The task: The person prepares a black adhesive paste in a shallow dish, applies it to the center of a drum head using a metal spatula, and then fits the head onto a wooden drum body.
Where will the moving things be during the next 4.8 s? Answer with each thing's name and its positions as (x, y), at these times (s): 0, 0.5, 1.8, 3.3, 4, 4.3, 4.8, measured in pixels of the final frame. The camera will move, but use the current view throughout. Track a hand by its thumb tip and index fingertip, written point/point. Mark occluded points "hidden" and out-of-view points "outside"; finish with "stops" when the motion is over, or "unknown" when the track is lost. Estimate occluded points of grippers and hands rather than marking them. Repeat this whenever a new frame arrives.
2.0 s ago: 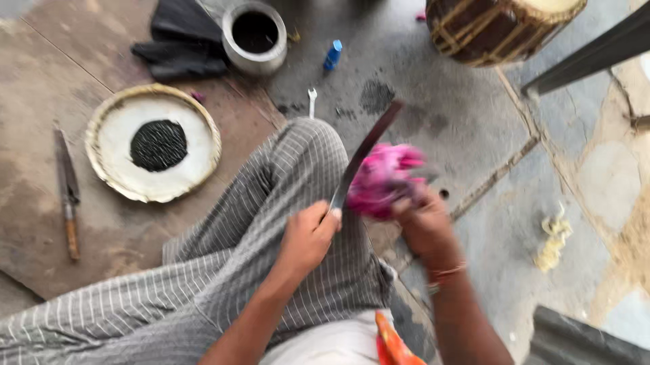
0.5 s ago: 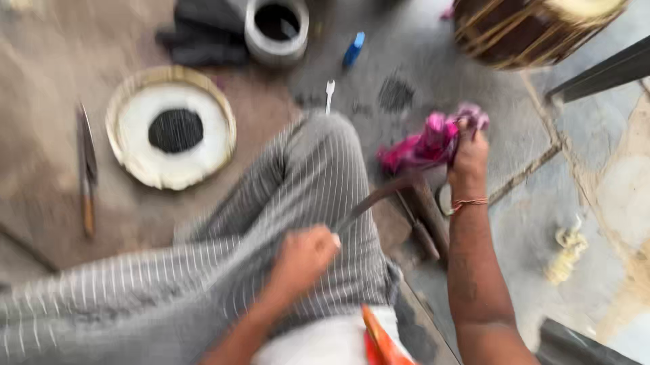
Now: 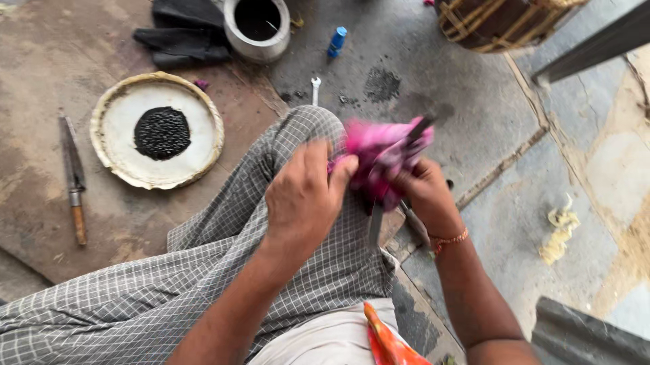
flat metal spatula: (386, 193) (380, 186) (367, 197) (356, 196) (317, 211) (336, 201) (351, 221)
pink cloth: (381, 154) (389, 133) (379, 150) (373, 178) (376, 149) stops
left hand: (356, 174)/(336, 173) (373, 222)/(367, 246) (363, 223)/(356, 249) (355, 211)/(355, 232) (315, 232)/(306, 253) (320, 235)/(308, 246) (339, 279)/(314, 273)
right hand: (390, 173)/(384, 167) (401, 117)/(401, 112) (377, 147)/(378, 143) (395, 173)/(373, 172) (395, 189)/(404, 177) (360, 174)/(354, 157) (376, 186)/(360, 176)

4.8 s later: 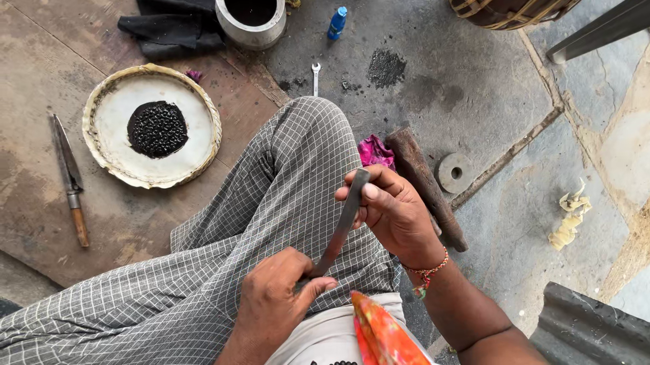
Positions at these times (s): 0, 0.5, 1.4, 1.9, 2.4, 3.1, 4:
flat metal spatula: (345, 223) (351, 226) (384, 116) hidden hidden hidden hidden
knife with wooden handle: (70, 182) (70, 182) (70, 182) (70, 182) (94, 164) outside hidden
left hand: (335, 284)/(308, 278) (337, 284)/(318, 278) (55, 187)/(62, 219) (33, 159)/(40, 189) (96, 190)/(100, 188) outside outside
right hand: (371, 187)/(355, 175) (381, 168)/(378, 176) (381, 123)/(385, 114) (259, 86)/(265, 73) (226, 107)/(231, 92) (240, 110)/(246, 103) (230, 94)/(234, 81)

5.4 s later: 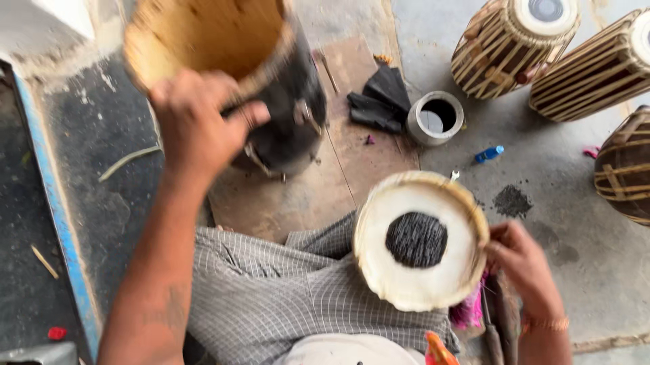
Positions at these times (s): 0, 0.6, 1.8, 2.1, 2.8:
round drum head with black paste: (420, 240) (365, 250) (392, 266) (402, 280) (405, 274)
black wooden drum body: (236, 76) (253, 127) (253, 127) (253, 127) (254, 98)
left hand: (267, 113)/(234, 94) (230, 230)/(279, 198) (321, 249)/(335, 245) (340, 267)/(336, 264) (320, 81)/(300, 76)
right hand: (485, 237)/(484, 229) (450, 241)/(454, 224) (470, 250)/(468, 236) (464, 257)/(460, 247) (463, 252)/(463, 242)

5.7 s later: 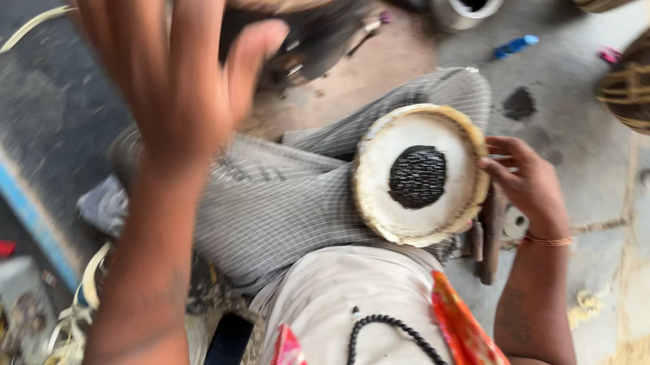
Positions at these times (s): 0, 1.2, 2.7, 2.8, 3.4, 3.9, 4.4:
round drum head with black paste: (420, 175) (468, 207) (390, 177) (385, 178) (385, 203) (411, 220) (411, 236)
left hand: (276, 62)/(241, 34) (405, 225)/(430, 185) (322, 209)/(336, 182) (317, 208)/(329, 180) (298, 231)/(302, 195) (302, 243)/(306, 216) (303, 259)/(297, 233)
right hand: (482, 162)/(490, 142) (484, 233)/(487, 214) (505, 153)/(502, 136) (485, 159)/(483, 141) (449, 200)/(458, 174) (496, 240)/(509, 191) (529, 223)/(504, 176)

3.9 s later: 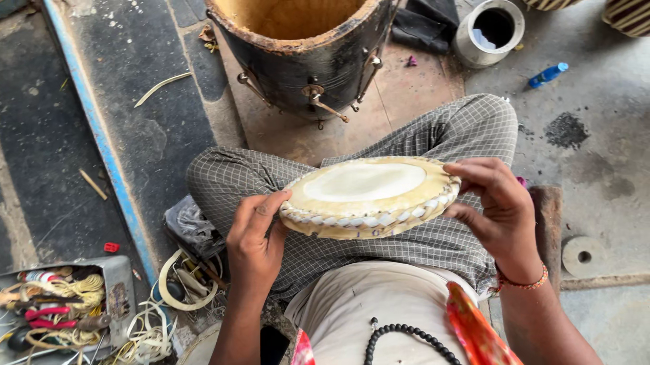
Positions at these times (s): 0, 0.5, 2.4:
round drum head with black paste: (368, 196) (364, 205) outside
left hand: (286, 215)/(284, 189) (281, 222)/(272, 196) (194, 18)/outside
right hand: (445, 214)/(452, 171) (462, 193)/(450, 160) outside

